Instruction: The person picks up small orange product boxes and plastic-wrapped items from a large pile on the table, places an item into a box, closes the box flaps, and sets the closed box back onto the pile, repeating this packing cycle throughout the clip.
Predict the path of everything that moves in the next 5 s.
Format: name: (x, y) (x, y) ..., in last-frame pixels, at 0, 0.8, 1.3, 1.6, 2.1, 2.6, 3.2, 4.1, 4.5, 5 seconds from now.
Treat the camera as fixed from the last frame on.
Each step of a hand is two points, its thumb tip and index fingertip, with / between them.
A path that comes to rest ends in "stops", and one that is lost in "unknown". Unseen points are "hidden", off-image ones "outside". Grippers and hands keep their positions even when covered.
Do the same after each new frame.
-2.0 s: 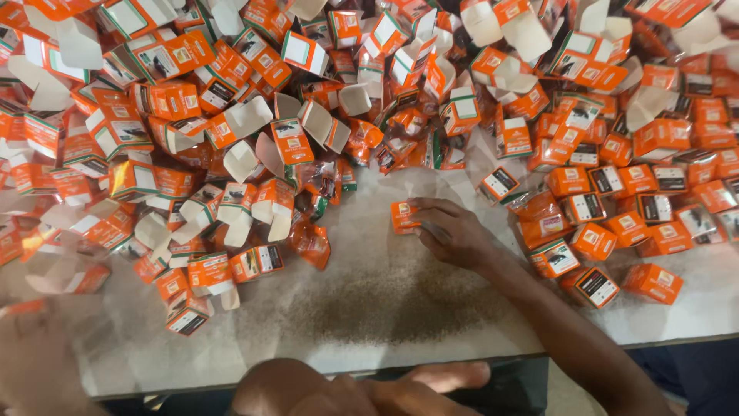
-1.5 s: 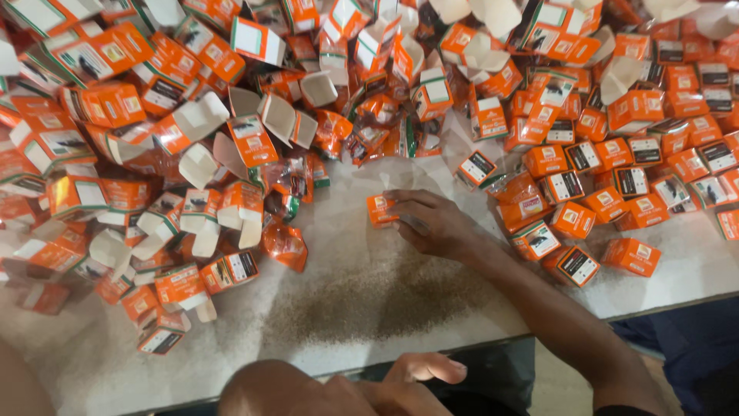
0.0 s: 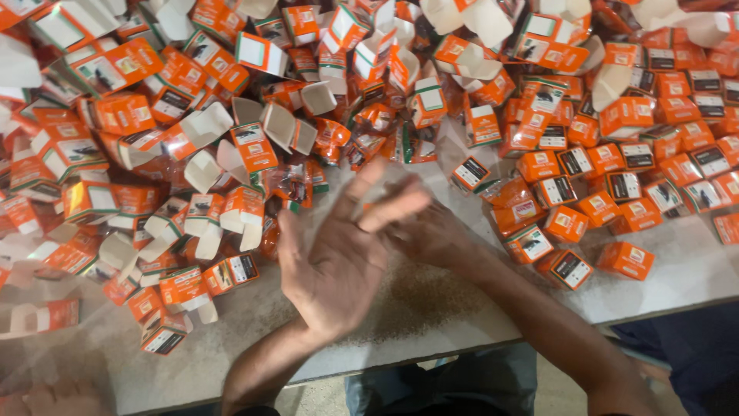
orange plastic-wrapped item: hidden (397, 234) (364, 299) (368, 284) (445, 174) (411, 212) (410, 216) (406, 217) (407, 213) (409, 207)
small orange product box: (427, 102) (427, 102) (435, 97) (395, 172) (395, 200) (394, 202) (396, 205) (401, 215) (403, 206) (405, 204)
left hand: (283, 221)/(380, 178) (412, 209)/(411, 200) (442, 115)/(415, 99) (407, 176)/(400, 169) (411, 228)/(393, 172) (410, 221)/(388, 161) (410, 227)/(392, 170) (416, 238)/(403, 176) (421, 237)/(407, 176) (421, 235)/(406, 173)
right hand: (391, 241)/(380, 224) (401, 236)/(403, 187) (365, 311)/(366, 291) (358, 291)/(370, 276) (434, 189)/(460, 153) (398, 229)/(405, 205) (399, 232)/(409, 200) (401, 234)/(412, 208) (410, 228)/(406, 206) (418, 228)/(421, 186)

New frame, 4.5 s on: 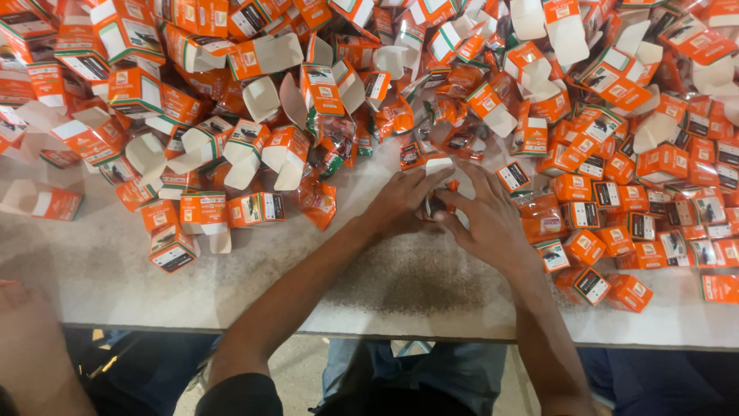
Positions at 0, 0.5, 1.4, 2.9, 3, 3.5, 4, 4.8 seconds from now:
left hand: (438, 230)/(447, 168) (439, 228)/(446, 164) (431, 213)/(429, 155) (417, 206)/(413, 200) (416, 208)/(410, 193) (411, 208)/(418, 193) (409, 211)/(410, 200) (407, 204)/(413, 192)
right hand: (439, 217)/(441, 195) (443, 220)/(457, 180) (438, 191)/(443, 183) (429, 209)/(429, 196) (432, 210)/(439, 209) (426, 209)/(426, 190) (421, 213)/(420, 198) (425, 211)/(421, 194)

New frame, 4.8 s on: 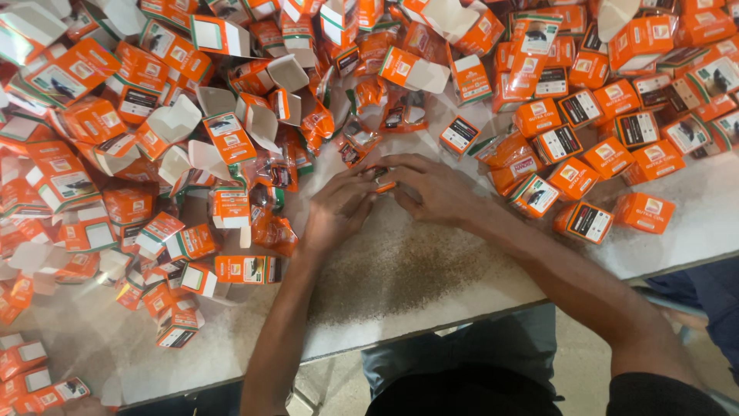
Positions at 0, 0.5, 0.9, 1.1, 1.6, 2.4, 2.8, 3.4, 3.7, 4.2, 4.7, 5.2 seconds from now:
small orange product box: (382, 181) (384, 178) (380, 179) (378, 172) (570, 124) hidden hidden hidden hidden hidden hidden hidden
small orange product box: (410, 69) (410, 69) (410, 69) (410, 69) (414, 64) (374, 202) (396, 217) (383, 210) (356, 187) (354, 183) (359, 179) (353, 167)
orange plastic-wrapped item: (404, 118) (404, 118) (404, 118) (404, 118) (404, 118) (421, 248) (411, 220) (384, 206) (358, 183) (357, 182) (364, 180) (355, 168)
left hand: (373, 196)/(371, 183) (374, 193)/(374, 187) (376, 200)/(375, 194) (372, 200)/(376, 188) (407, 67)/(409, 57) (398, 214)/(375, 177) (410, 238)/(397, 176) (397, 220)/(390, 171) (375, 198)/(351, 145) (371, 200)/(354, 152) (375, 198)/(351, 152) (363, 184)/(341, 161)
right hand: (394, 195)/(382, 180) (395, 192)/(387, 173) (393, 197)/(388, 188) (392, 197)/(384, 185) (554, 122)/(586, 110) (431, 251)/(413, 214) (409, 223)/(410, 199) (393, 216)/(398, 190) (362, 198)/(368, 165) (363, 188)/(369, 178) (374, 199)/(364, 182) (369, 192)/(376, 150)

